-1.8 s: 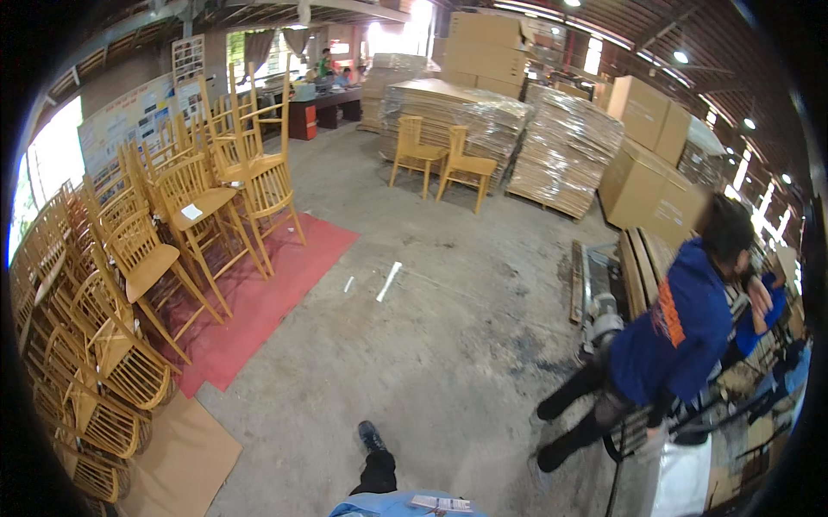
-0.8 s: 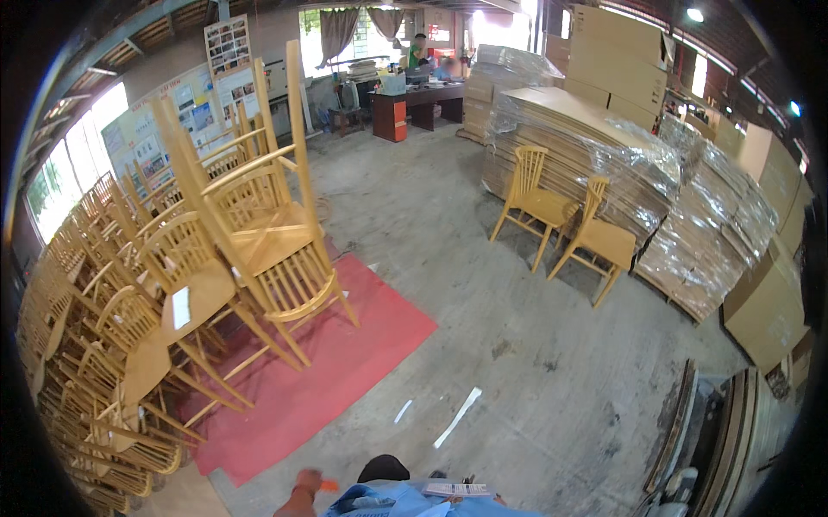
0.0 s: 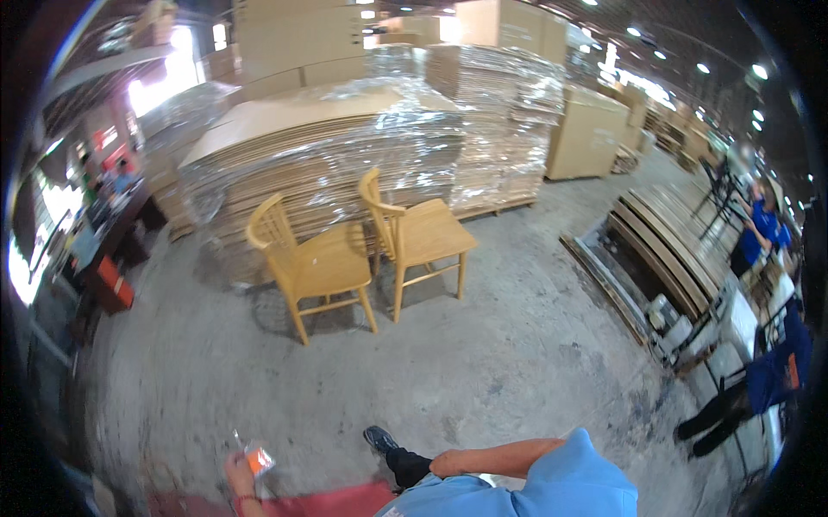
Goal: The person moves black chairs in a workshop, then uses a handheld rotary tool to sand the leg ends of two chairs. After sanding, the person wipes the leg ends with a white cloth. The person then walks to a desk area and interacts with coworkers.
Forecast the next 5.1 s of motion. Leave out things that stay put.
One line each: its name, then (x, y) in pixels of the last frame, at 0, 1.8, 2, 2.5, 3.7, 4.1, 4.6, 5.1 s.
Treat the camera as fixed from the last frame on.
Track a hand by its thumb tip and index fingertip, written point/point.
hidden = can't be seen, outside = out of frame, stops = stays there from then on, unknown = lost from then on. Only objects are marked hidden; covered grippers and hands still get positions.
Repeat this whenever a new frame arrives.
small plastic bag with orange label: (259, 460) (147, 313) (137, 284) (124, 259) (138, 205) (149, 191) (162, 175) (170, 165)
black plastic case: hidden (173, 245) (176, 237) hidden (152, 203) (160, 190) (164, 148) (173, 145)
left hand: (242, 459)/(243, 453) (142, 311)/(142, 317) (133, 284)/(133, 288) (120, 258)/(121, 261) (137, 204)/(139, 205) (148, 189)/(149, 191) (161, 173)/(162, 174) (169, 164)/(170, 165)
right hand: (438, 479)/(439, 476) (169, 248)/(176, 250) (171, 239)/(178, 242) (165, 230)/(171, 233) (149, 203)/(153, 204) (157, 190)/(161, 191) (166, 146)/(165, 148) (173, 143)/(176, 144)

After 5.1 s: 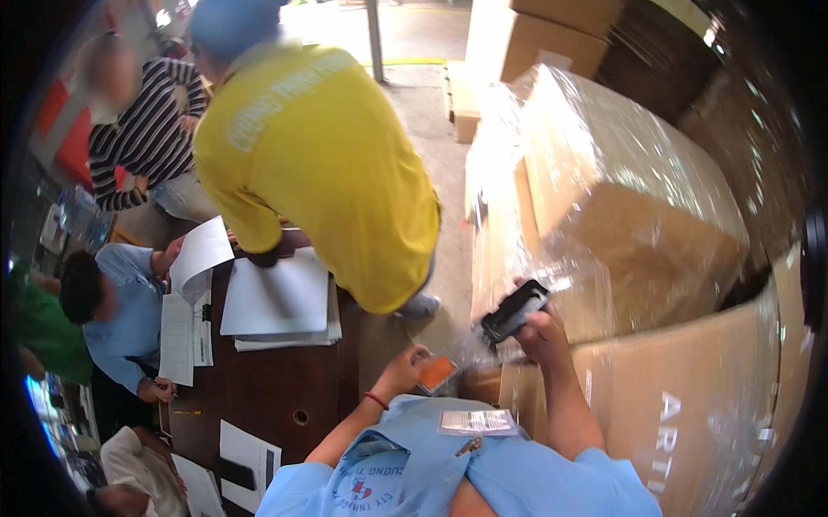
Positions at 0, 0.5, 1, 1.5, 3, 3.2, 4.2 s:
small plastic bag with orange label: (437, 374) (473, 309) (490, 297) (495, 312) (470, 251) (453, 210) (414, 161)
black plastic case: (515, 311) (525, 214) (547, 185) (546, 179) (497, 118) (477, 94) (421, 55)
left hand: (431, 363)/(429, 354) (467, 297)/(466, 294) (487, 283)/(489, 279) (494, 299)/(495, 292) (464, 242)/(466, 237) (446, 202)/(451, 197) (402, 150)/(405, 156)
right hand: (534, 316)/(520, 281) (549, 213)/(534, 188) (570, 189)/(557, 167) (568, 190)/(556, 157) (513, 125)/(512, 109) (488, 95)/(491, 86) (431, 67)/(435, 43)

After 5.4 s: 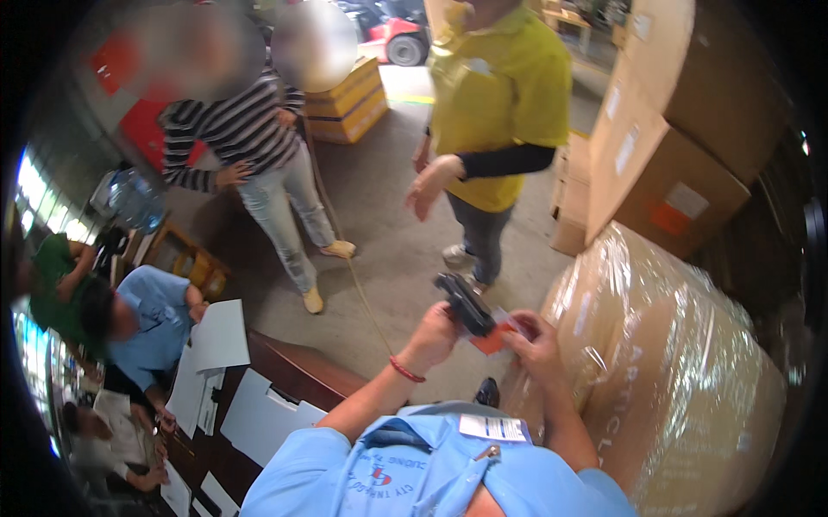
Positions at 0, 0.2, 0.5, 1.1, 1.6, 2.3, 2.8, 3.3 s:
small plastic bag with orange label: (493, 339) (495, 357) (509, 368) (521, 341) (534, 342) (543, 340) stops
black plastic case: (464, 304) (493, 322) (466, 300) (459, 283) (465, 285) (462, 258) (428, 239) (439, 190)
left hand: (459, 301)/(475, 302) (484, 320)/(498, 322) (459, 299)/(461, 306) (443, 266)/(459, 266) (436, 279)/(471, 270) (431, 256)/(449, 221) (378, 264)/(429, 225) (438, 237)/(416, 149)
right hand: (503, 340)/(510, 315) (503, 346)/(504, 316) (518, 356)/(517, 337) (535, 337)/(534, 320) (550, 338)/(549, 324) (558, 335)/(558, 320) stops

